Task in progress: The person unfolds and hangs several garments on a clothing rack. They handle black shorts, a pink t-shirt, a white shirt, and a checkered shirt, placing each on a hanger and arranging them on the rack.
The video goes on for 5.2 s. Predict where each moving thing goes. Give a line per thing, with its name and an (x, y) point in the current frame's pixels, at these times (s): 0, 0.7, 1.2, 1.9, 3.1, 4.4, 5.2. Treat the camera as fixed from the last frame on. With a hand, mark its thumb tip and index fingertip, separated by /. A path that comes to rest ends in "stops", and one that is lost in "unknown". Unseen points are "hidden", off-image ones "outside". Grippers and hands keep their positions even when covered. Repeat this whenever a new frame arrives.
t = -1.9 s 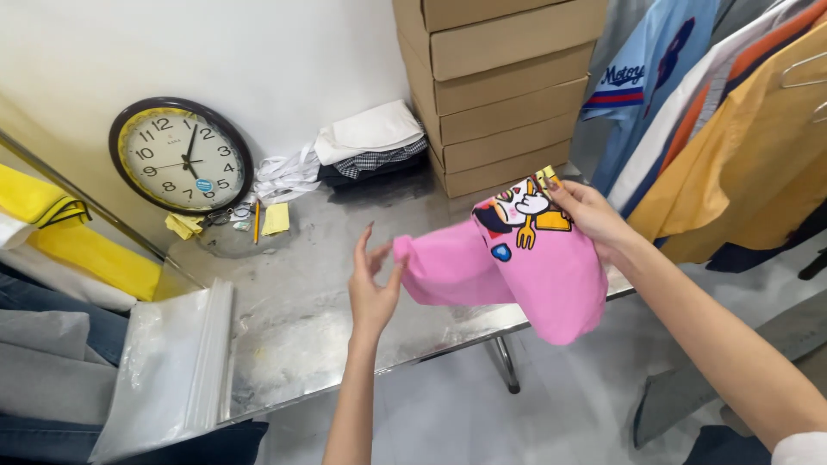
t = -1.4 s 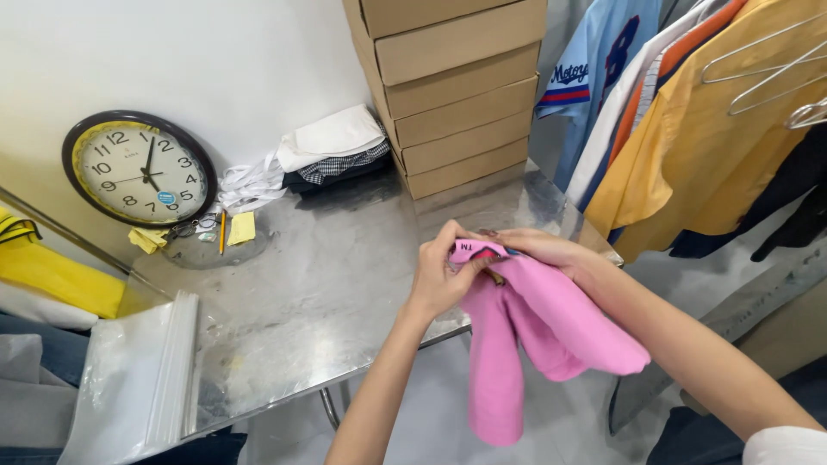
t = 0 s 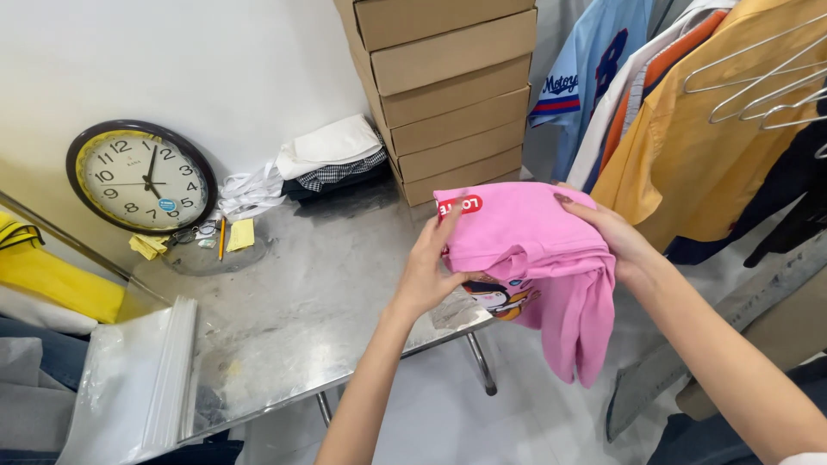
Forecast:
pink t-shirt: (530, 256) (519, 305) (530, 269) (623, 289) (725, 288) (707, 244) (532, 276)
thin wire hanger: (795, 106) (795, 106) (795, 106) (795, 106) (795, 106) outside outside
left hand: (487, 274)/(460, 204) (498, 196)/(494, 203) (511, 205)/(493, 197) (556, 265)/(560, 263) (655, 183)/(670, 178) (724, 138)/(730, 142) (510, 156)/(516, 162)
right hand: (553, 195)/(552, 193) (573, 221)/(550, 222) (575, 216)/(562, 230) (713, 198)/(684, 212) outside outside (814, 296)/(773, 243)

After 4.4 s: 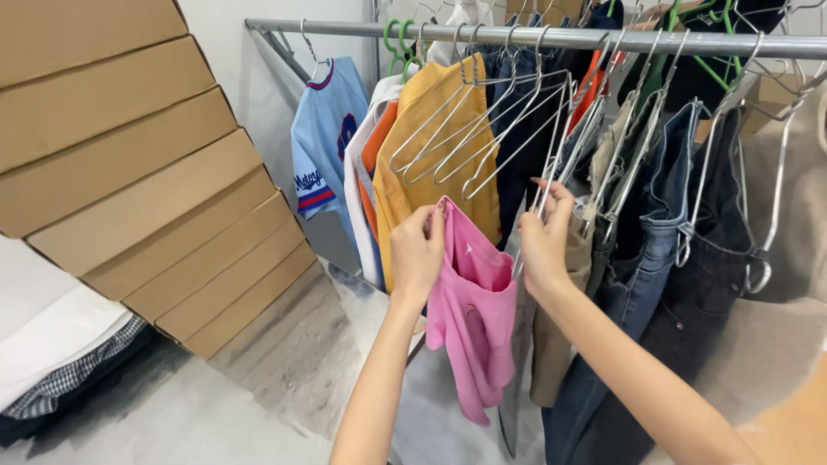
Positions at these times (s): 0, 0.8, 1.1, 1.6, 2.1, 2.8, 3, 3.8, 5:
pink t-shirt: (472, 304) (351, 409) (326, 421) (370, 405) (402, 386) (409, 386) (441, 394) (472, 403) (513, 379)
thin wire hanger: (556, 149) (446, 311) (430, 348) (418, 359) (488, 338) (382, 314) (412, 338) (483, 324) (528, 225)
left hand: (438, 213)/(445, 212) (267, 296)/(278, 296) (246, 298)/(255, 302) (370, 295)/(376, 285) (341, 292)/(333, 302) (253, 307)/(262, 321) (282, 320)/(290, 329) (313, 310)/(321, 317) (525, 243)/(534, 228)
right hand: (522, 227)/(543, 187) (548, 334)/(504, 299) (552, 355)/(508, 323) (531, 392)/(493, 351) (587, 310)/(582, 341) (621, 320)/(583, 316) (590, 320)/(578, 317) (600, 345)/(565, 344) (527, 337)/(523, 306)

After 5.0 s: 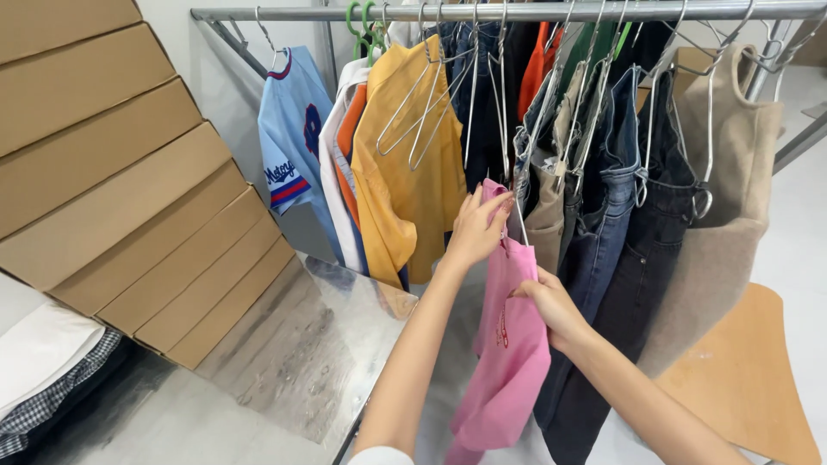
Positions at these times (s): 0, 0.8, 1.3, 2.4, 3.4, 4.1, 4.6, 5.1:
pink t-shirt: (507, 336) (516, 302) (510, 280) (492, 185) (382, 417) stops
white collared shirt: (41, 355) (41, 355) (41, 355) (41, 355) (41, 355) (41, 355) (41, 355) (21, 361)
thin wire hanger: (512, 187) (510, 160) (529, 169) (520, 76) hidden hidden hidden hidden
notched metal hanger: (472, 103) (499, 82) (510, 86) (485, 64) hidden hidden hidden hidden
left hand: (507, 207)/(513, 194) (505, 159)/(499, 147) (495, 152)/(499, 156) (469, 157)/(471, 150) (132, 456)/(152, 440) outside outside/(59, 453) outside
right hand: (516, 293)/(509, 268) (499, 286)/(490, 261) (507, 258)/(499, 237) (491, 140)/(521, 93) (225, 389)/(197, 376) (122, 362)/(133, 360) (87, 339)/(120, 349) (60, 331)/(103, 310)

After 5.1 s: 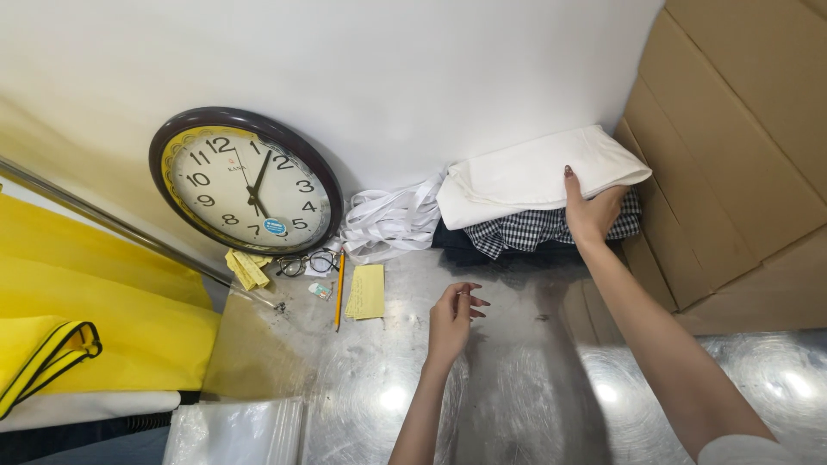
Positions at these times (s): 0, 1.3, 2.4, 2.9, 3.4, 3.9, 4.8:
white collared shirt: (536, 177) (560, 455) outside outside outside outside outside
left hand: (467, 293)/(479, 286) outside/(441, 365) outside outside outside outside outside
right hand: (573, 169)/(612, 174) outside/(598, 460) outside outside outside unknown

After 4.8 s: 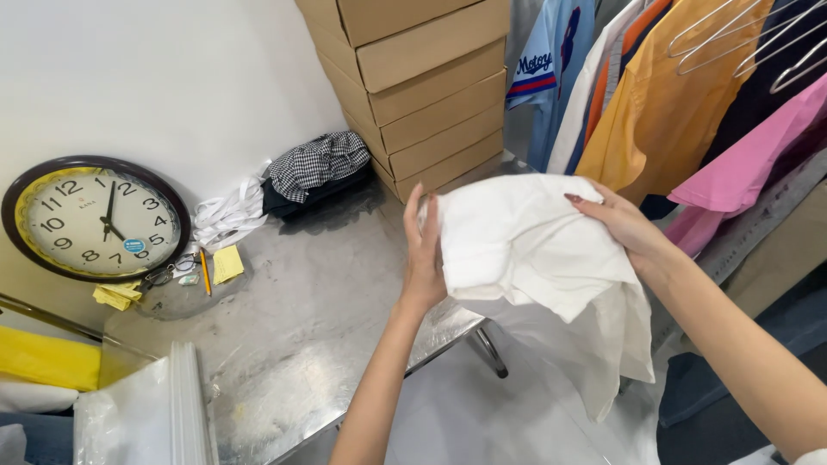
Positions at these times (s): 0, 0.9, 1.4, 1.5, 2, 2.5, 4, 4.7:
white collared shirt: (543, 258) (540, 277) (570, 288) (593, 291) (639, 301) (668, 277) (667, 166) (661, 214)
left hand: (484, 264)/(438, 197) (515, 198)/(512, 226) (514, 211)/(512, 206) (519, 213)/(518, 213) (567, 236)/(558, 236) (576, 185)/(576, 188) (683, 69)/(694, 61) (655, 119)/(659, 110)
right hand: (572, 198)/(576, 179) (578, 249)/(559, 239) (595, 222)/(589, 237) (604, 220)/(599, 232) (701, 215)/(693, 211) (740, 195)/(733, 197) outside outside

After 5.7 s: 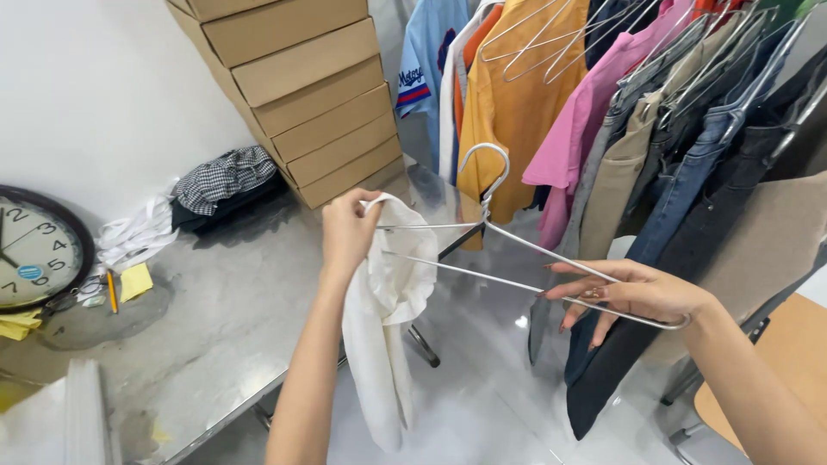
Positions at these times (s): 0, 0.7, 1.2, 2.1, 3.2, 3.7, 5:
white collared shirt: (388, 304) (377, 272) (395, 270) (456, 291) (457, 291) (477, 294) (572, 312)
notched metal hanger: (488, 252) (445, 235) (445, 180) (425, 209) (476, 208) (508, 210) (550, 200)
left hand: (379, 202)/(382, 199) (342, 192)/(330, 196) (343, 168)/(334, 180) (343, 221)/(327, 229) (400, 236)/(389, 235) (343, 226)/(336, 228) (488, 197)/(500, 178)
right hand: (594, 295)/(551, 269) (574, 253)/(520, 251) (501, 275)/(500, 277) (626, 195)/(642, 232) (541, 228)/(543, 233) (589, 201)/(586, 204) (580, 262)/(571, 250)

